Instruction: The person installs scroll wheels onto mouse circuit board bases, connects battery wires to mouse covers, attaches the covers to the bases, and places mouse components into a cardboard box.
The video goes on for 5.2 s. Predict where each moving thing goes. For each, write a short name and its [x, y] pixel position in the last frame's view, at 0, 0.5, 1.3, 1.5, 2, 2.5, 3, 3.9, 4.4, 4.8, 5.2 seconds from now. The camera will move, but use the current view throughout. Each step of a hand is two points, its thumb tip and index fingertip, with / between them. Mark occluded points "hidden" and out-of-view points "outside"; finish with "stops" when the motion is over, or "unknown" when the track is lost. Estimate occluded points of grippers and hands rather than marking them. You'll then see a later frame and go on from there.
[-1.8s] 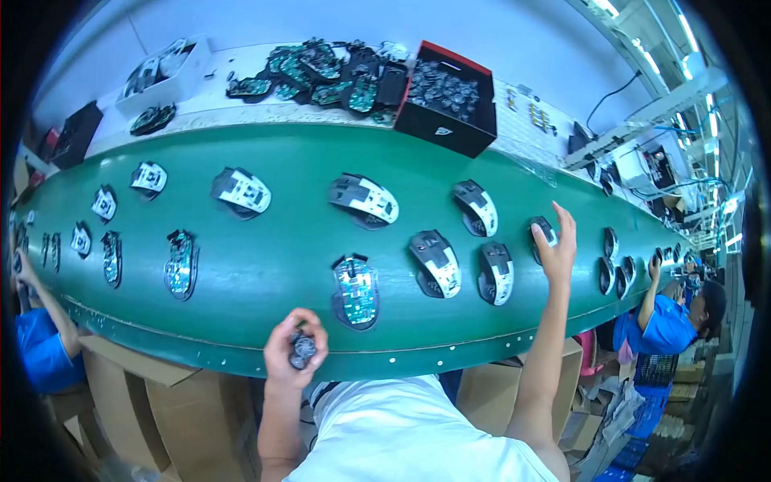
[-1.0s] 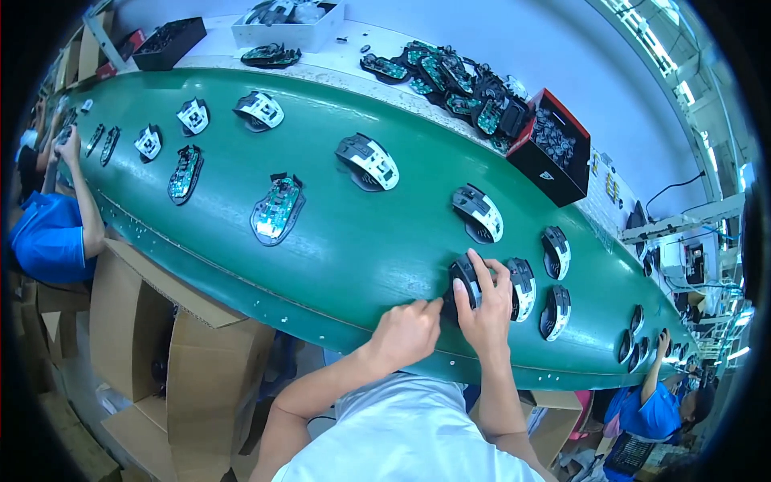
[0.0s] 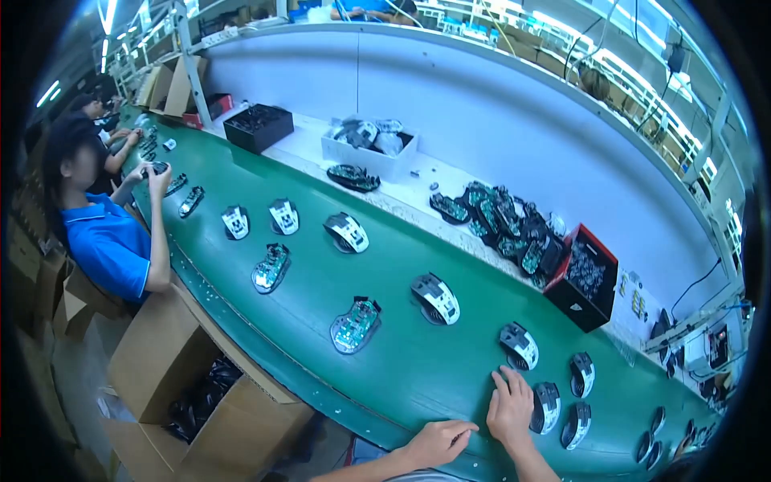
grey and white mouse cover: [582, 374] [582, 374] [582, 374] [582, 374] [582, 374] [582, 374] [582, 374] [547, 393] [485, 425] [508, 409] [494, 392]
mouse base with circuit board: [355, 325] [355, 325] [355, 325] [355, 325] [392, 348] [450, 391] [455, 391] [484, 398] [487, 391] [486, 399] hidden
handful of black scroll wheels: hidden [446, 422] [432, 407] hidden hidden hidden hidden hidden hidden hidden [440, 431]
black scroll wheel: hidden hidden hidden [445, 411] [444, 401] [456, 372] [491, 380] [491, 380] [491, 380] [491, 380] hidden
left hand: [469, 433]/[477, 426] [454, 410]/[466, 408] [438, 397]/[442, 396] [407, 381]/[412, 374] [370, 355]/[373, 344] [433, 403]/[433, 383] [436, 405]/[438, 385] [472, 426]/[483, 408] [461, 426]/[470, 413] [457, 425]/[466, 418] [452, 424]/[461, 424]
right hand: [496, 395]/[498, 375] [500, 379]/[501, 365] [436, 425]/[439, 400] [445, 416]/[447, 398] [439, 411]/[446, 394] [458, 383]/[466, 369] [475, 384]/[485, 351] [535, 399]/[560, 368] [478, 436]/[492, 401] [497, 416]/[516, 386] [485, 397]/[512, 377]

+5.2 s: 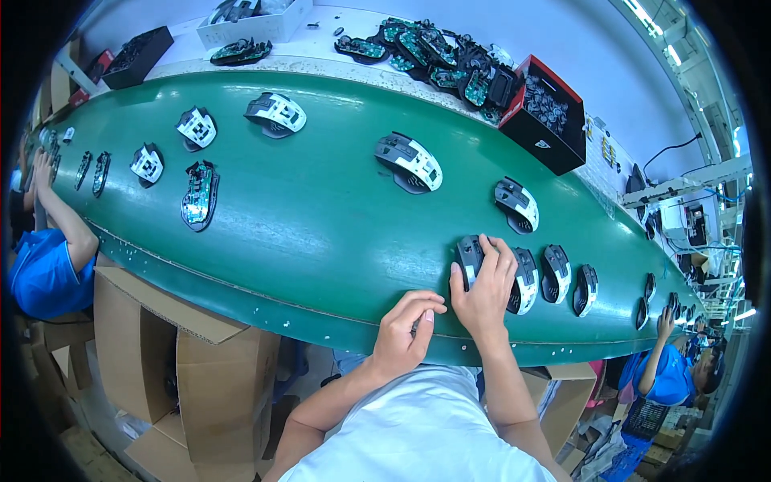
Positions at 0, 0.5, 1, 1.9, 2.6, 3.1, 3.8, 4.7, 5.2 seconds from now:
handful of black scroll wheels: [417, 324] [408, 326] [402, 326] [407, 322] [364, 273] [361, 274] [371, 275] [381, 270] hidden
clear plastic tray: [602, 163] [602, 163] [602, 163] [602, 163] [602, 163] [602, 163] [591, 150] [580, 168] [580, 168]
left hand: [429, 313]/[439, 309] [426, 311]/[435, 308] [419, 313]/[430, 311] [423, 312]/[428, 313] [367, 255]/[372, 258] [364, 253]/[369, 258] [376, 256]/[380, 260] [386, 253]/[391, 256] unknown
right hand: [460, 268]/[488, 239] [472, 271]/[488, 239] [473, 263]/[485, 234] [510, 206]/[509, 191] [591, 148]/[604, 137] [593, 142]/[596, 136] [577, 121]/[580, 117] [618, 143]/[611, 140] [592, 160]/[601, 157]

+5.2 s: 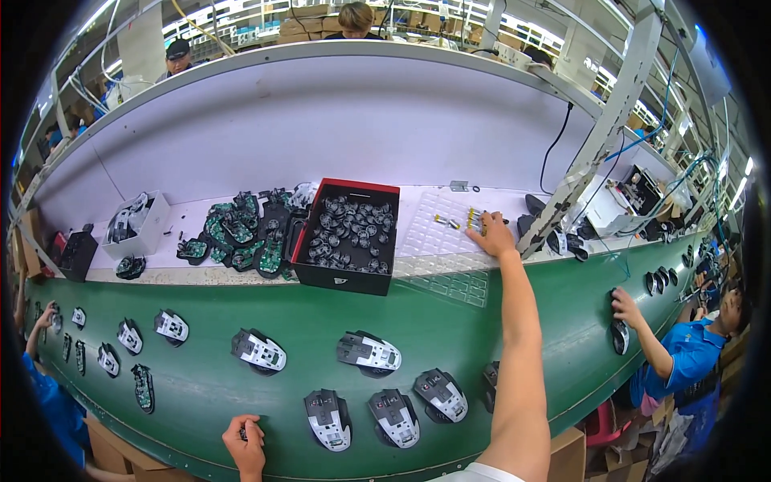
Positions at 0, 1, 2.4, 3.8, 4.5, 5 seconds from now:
bunch of small yellow wired batteries: [478, 222] [484, 216] [405, 474] [402, 475] [421, 454] hidden
small yellow wired battery: hidden hidden hidden [437, 475] [508, 451] [546, 433]
right hand: [470, 232]/[483, 219] [486, 208]/[498, 209] [432, 476]/[424, 476] [467, 465]/[469, 457] [455, 467]/[461, 460] [548, 411]/[542, 415]

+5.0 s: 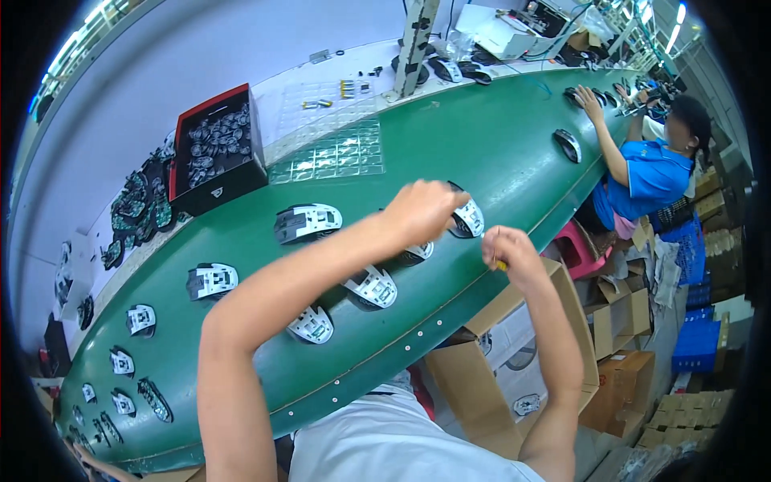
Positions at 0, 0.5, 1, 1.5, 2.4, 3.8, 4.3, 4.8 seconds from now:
small yellow wired battery: [499, 264] [498, 234] hidden hidden hidden [525, 212] stops
grey and white mouse assembly: [466, 214] [464, 216] [465, 222] [469, 221] [472, 214] hidden [491, 180] [491, 180]
left hand: [450, 226]/[465, 200] [445, 223]/[450, 201] [449, 227]/[448, 206] [451, 224]/[450, 206] [455, 219]/[455, 200] [453, 166]/[457, 191] [448, 182]/[438, 198] [463, 204]/[455, 205]
right hand: [488, 238]/[485, 245] [483, 218]/[487, 224] [484, 222]/[486, 224] [486, 221]/[491, 221] [483, 215]/[486, 216] [445, 207]/[450, 190] [471, 206]/[452, 201] [469, 208]/[461, 218]

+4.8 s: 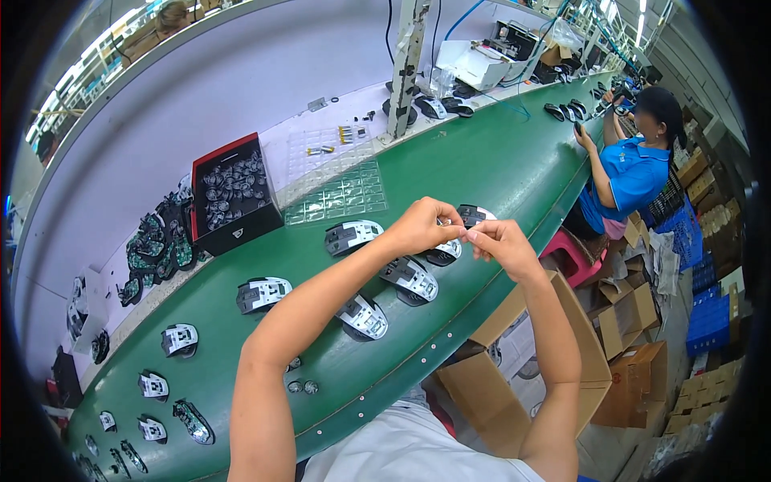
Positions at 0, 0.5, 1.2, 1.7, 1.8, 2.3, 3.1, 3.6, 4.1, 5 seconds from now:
small yellow wired battery: [479, 253] [480, 254] hidden hidden hidden hidden [492, 245] [498, 250] [498, 248] hidden
grey and white mouse assembly: [443, 251] [444, 241] [446, 241] [447, 239] [448, 239] [449, 238] [466, 235] [466, 235] [466, 235] [460, 226]
left hand: [464, 231]/[458, 232] [437, 242]/[438, 217] [435, 256]/[427, 232] [438, 253]/[434, 224] [438, 253]/[434, 225] [440, 249]/[436, 220] [471, 235]/[466, 225] [475, 234]/[471, 226] [474, 229]/[475, 218] [446, 236]/[446, 212]
right hand: [470, 234]/[464, 243] [466, 242]/[471, 248] [462, 246]/[470, 248] [461, 245]/[473, 245] [462, 245]/[471, 246] [466, 241]/[469, 241] [471, 228]/[475, 225] [479, 230]/[479, 227] [483, 227]/[480, 232] [475, 232]/[486, 234]

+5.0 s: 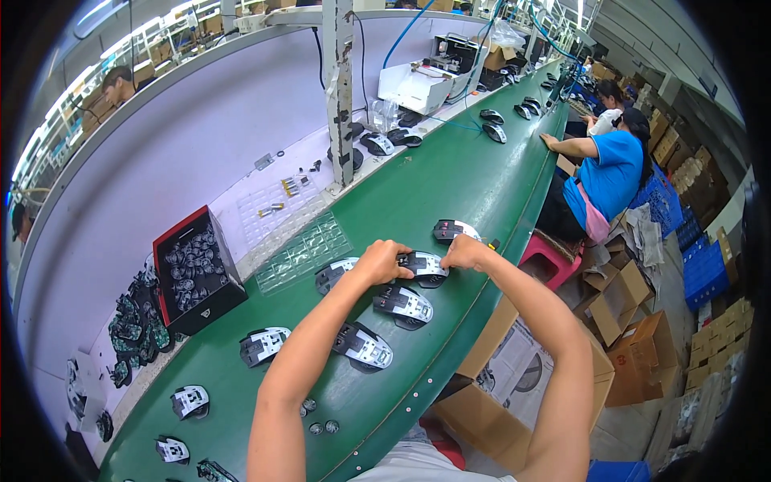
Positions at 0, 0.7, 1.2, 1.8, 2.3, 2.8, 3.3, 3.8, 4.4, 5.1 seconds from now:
bunch of small yellow wired batteries: hidden hidden hidden hidden hidden [406, 262] [400, 255] [402, 279] [412, 258] [414, 261]
grey and white mouse assembly: [423, 266] [427, 263] [431, 259] [438, 251] [434, 262] stops
left hand: [410, 278]/[407, 252] [414, 274]/[411, 245] [415, 272]/[412, 245] [415, 271]/[412, 245] [417, 245]/[409, 237] [416, 206]/[426, 245] [406, 203]/[416, 239] [418, 251]/[423, 263] [439, 265]/[431, 268] [443, 268]/[434, 275]
right hand: [441, 266]/[453, 266] [445, 263]/[453, 265] [448, 262]/[451, 261] [449, 261]/[449, 262] [456, 247]/[458, 242] [411, 256]/[411, 247] [417, 239]/[409, 231] [447, 244]/[431, 235] [440, 275]/[443, 271] [445, 281]/[448, 277]

